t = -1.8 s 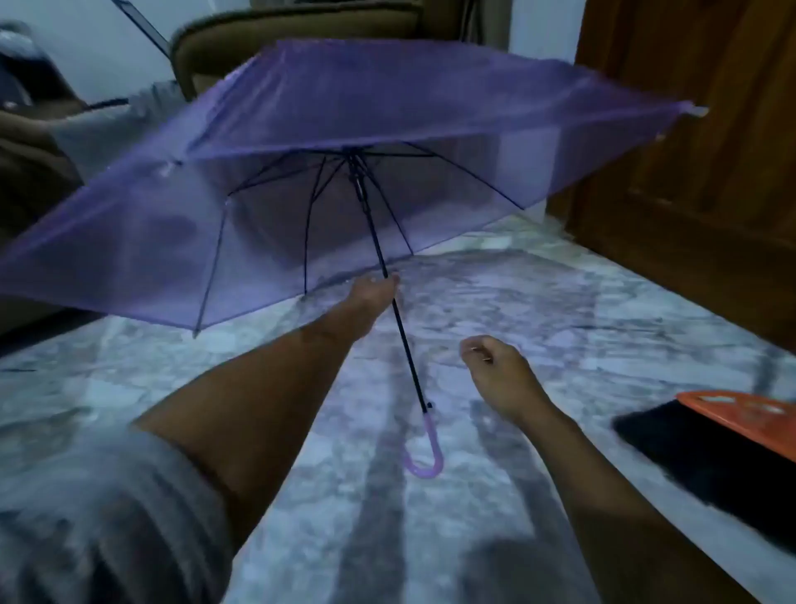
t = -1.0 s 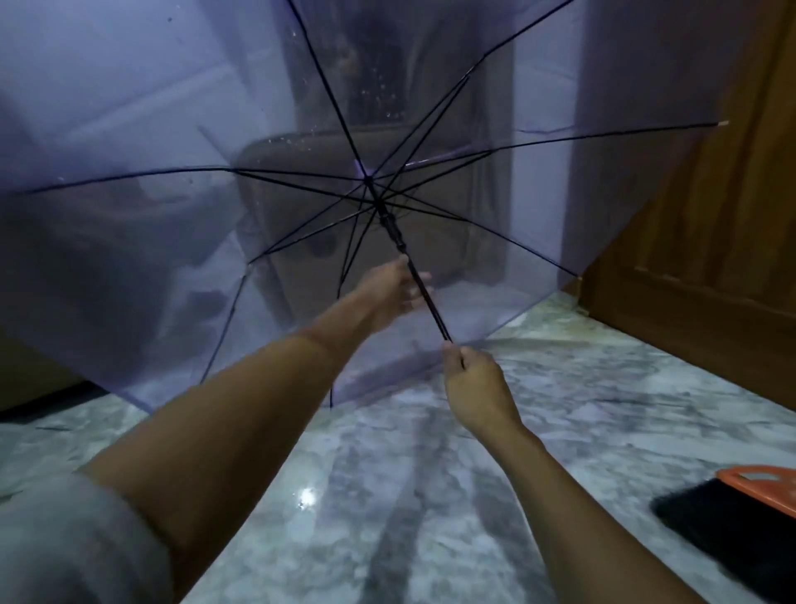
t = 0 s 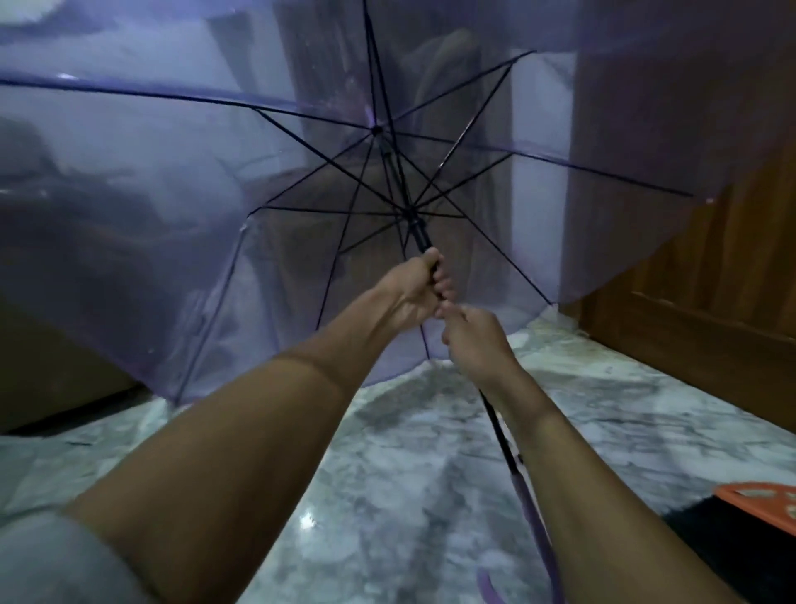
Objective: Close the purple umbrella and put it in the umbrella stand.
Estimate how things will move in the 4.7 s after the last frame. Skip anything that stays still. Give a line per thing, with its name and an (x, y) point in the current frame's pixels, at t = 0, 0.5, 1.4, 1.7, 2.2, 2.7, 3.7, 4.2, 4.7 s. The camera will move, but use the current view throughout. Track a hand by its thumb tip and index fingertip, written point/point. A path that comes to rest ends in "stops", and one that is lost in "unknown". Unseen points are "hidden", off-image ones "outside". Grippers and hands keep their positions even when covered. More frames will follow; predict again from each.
purple umbrella: (408, 209) (356, 214) (430, 254) (472, 267) (481, 277) (532, 241) hidden hidden hidden
left hand: (435, 254)/(439, 269) (382, 248)/(388, 259) (454, 312)/(466, 325) (493, 325)/(505, 336) (515, 343)/(523, 354) (468, 331)/(507, 247) unknown
right hand: (445, 304)/(445, 328) (431, 353)/(425, 382) (466, 339)/(453, 369) (500, 347)/(493, 375) (520, 355)/(512, 381) (631, 298)/(639, 333) unknown

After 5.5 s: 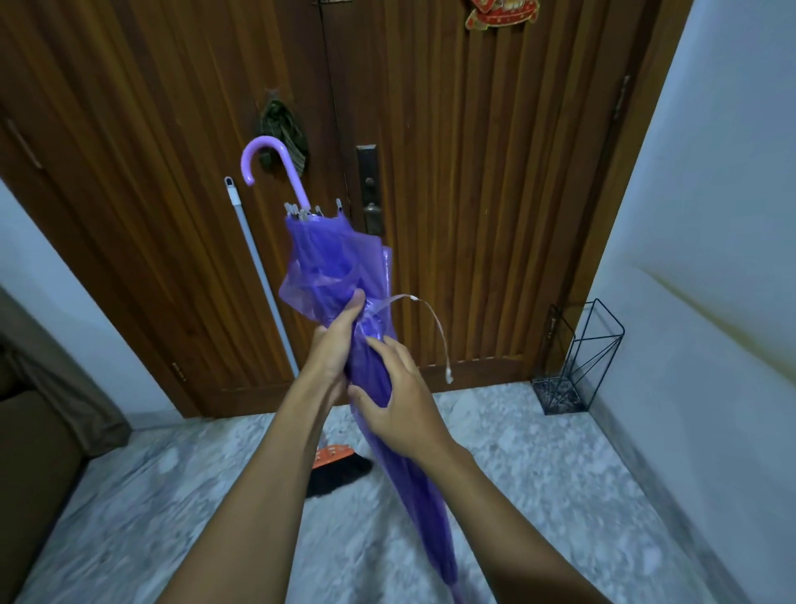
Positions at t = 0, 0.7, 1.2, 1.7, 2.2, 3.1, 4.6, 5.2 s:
purple umbrella: (369, 355) (372, 353) (366, 362) (370, 361) (382, 361) (368, 352) (355, 338) (340, 336)
left hand: (367, 294)/(372, 305) (371, 292)/(376, 295) (358, 294)/(377, 302) (359, 284)/(383, 298) (367, 299)/(369, 307) (374, 324)/(366, 315) (346, 325)/(352, 303) (353, 340)/(347, 306)
right hand: (352, 385)/(366, 336) (407, 302)/(403, 307) (410, 327)/(399, 342) (380, 329)/(365, 331) (401, 319)/(392, 322) (392, 312)/(389, 317) (377, 300)/(369, 303) (373, 309)/(370, 320)

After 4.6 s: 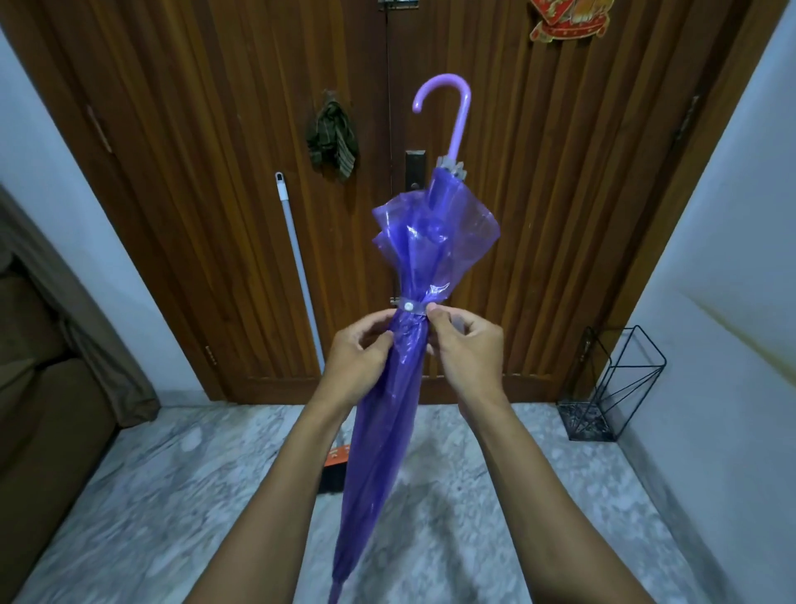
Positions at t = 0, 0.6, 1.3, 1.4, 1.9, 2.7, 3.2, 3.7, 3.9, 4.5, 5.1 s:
purple umbrella: (404, 342) (391, 340) (401, 323) (397, 320) (416, 348) (423, 354) (432, 333) (417, 341) (419, 345) (429, 352) (434, 358)
left hand: (397, 329)/(405, 307) (405, 345)/(402, 310) (421, 349)/(404, 296) (409, 338)/(406, 296) (426, 355)/(416, 325) (427, 374)/(432, 339) (454, 367)/(433, 303) (426, 357)/(422, 302) (425, 361)/(421, 306) (438, 368)/(434, 313) (444, 372)/(436, 319)
right hand: (430, 307)/(421, 309) (427, 316)/(421, 326) (427, 301)/(423, 309) (427, 303)/(419, 306) (434, 315)/(436, 325) (449, 329)/(447, 326) (443, 312)/(449, 313) (447, 318)/(441, 313) (449, 318)/(440, 315) (452, 326)/(438, 322) (452, 326)/(473, 314)

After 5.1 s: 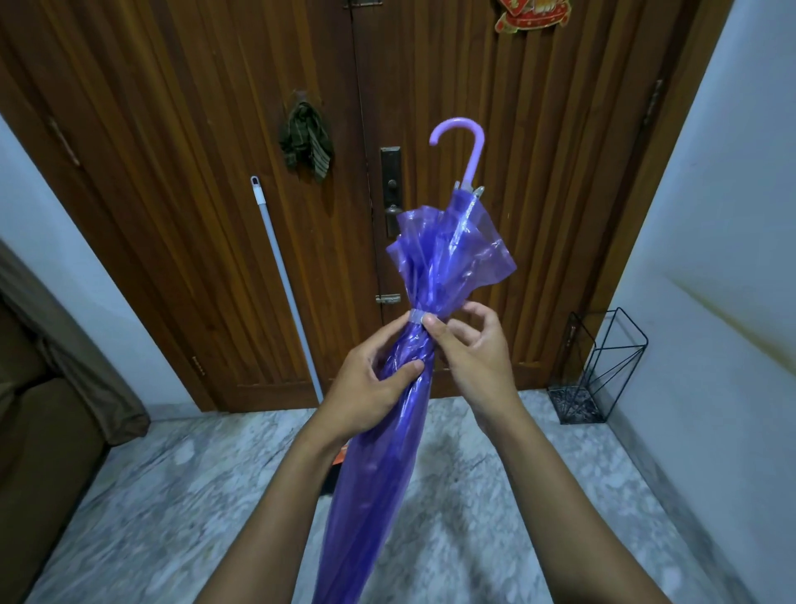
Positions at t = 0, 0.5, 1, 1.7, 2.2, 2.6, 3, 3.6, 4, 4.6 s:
purple umbrella: (410, 351) (409, 351) (410, 352) (415, 357) (437, 328) (553, 279) (657, 255) (649, 216) (649, 226) (613, 314)
left hand: (420, 364)/(410, 312) (422, 360)/(409, 306) (419, 364)/(410, 309) (425, 368)/(414, 314) (425, 309)/(417, 293) (557, 252)/(551, 247) (672, 239)/(657, 226) (649, 208)/(643, 196) (647, 221)/(637, 209) (606, 312)/(604, 306)
right hand: (426, 317)/(447, 305) (435, 320)/(426, 324) (431, 324)/(422, 325) (430, 326)/(424, 343) (449, 295)/(452, 285) (558, 274)/(579, 267) (642, 267)/(664, 246) (643, 231)/(653, 221) (642, 238)/(645, 236) (613, 328)/(610, 322)

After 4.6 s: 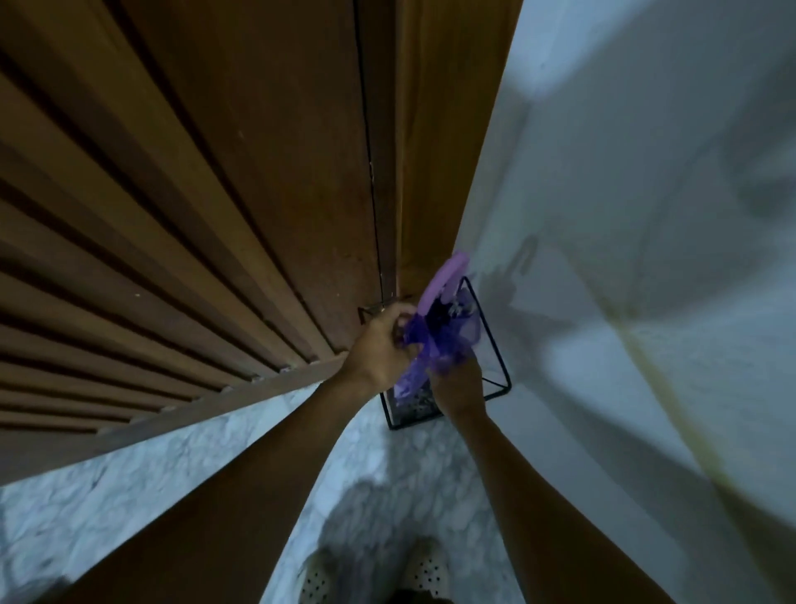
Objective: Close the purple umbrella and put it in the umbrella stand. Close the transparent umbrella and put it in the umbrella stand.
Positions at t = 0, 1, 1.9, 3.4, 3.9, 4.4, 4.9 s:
purple umbrella: (435, 336) (448, 311) hidden hidden hidden hidden hidden
left hand: (413, 348)/(414, 317) (362, 339)/(383, 327) unknown
right hand: (438, 367)/(430, 353) (437, 315)/(441, 313) unknown

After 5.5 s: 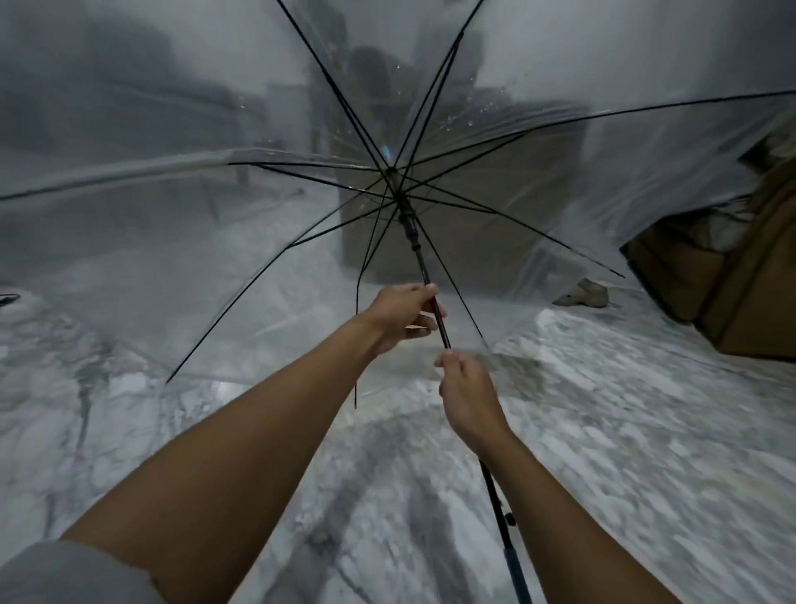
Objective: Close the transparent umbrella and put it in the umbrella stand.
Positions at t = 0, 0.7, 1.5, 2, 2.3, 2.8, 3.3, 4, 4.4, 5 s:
transparent umbrella with blue handle: (408, 224) (361, 206) (365, 203) (386, 207) (336, 203) (393, 161) (447, 149) (461, 169) (461, 180) (421, 53)
left hand: (435, 287)/(442, 298) (375, 221)/(390, 231) (384, 235)/(391, 248) (407, 243)/(415, 257) (359, 232)/(368, 245) (428, 221)/(436, 240) (476, 239)/(485, 260) (481, 280)/(501, 289) (378, 235)/(392, 165) (490, 25)/outside
right hand: (448, 346)/(429, 366) (428, 340)/(417, 371) (426, 359)/(419, 393) (423, 313)/(409, 327) (414, 369)/(430, 404) (446, 296)/(442, 336) (476, 272)/(467, 305) (491, 278)/(475, 309) (517, 284)/(532, 319) outside

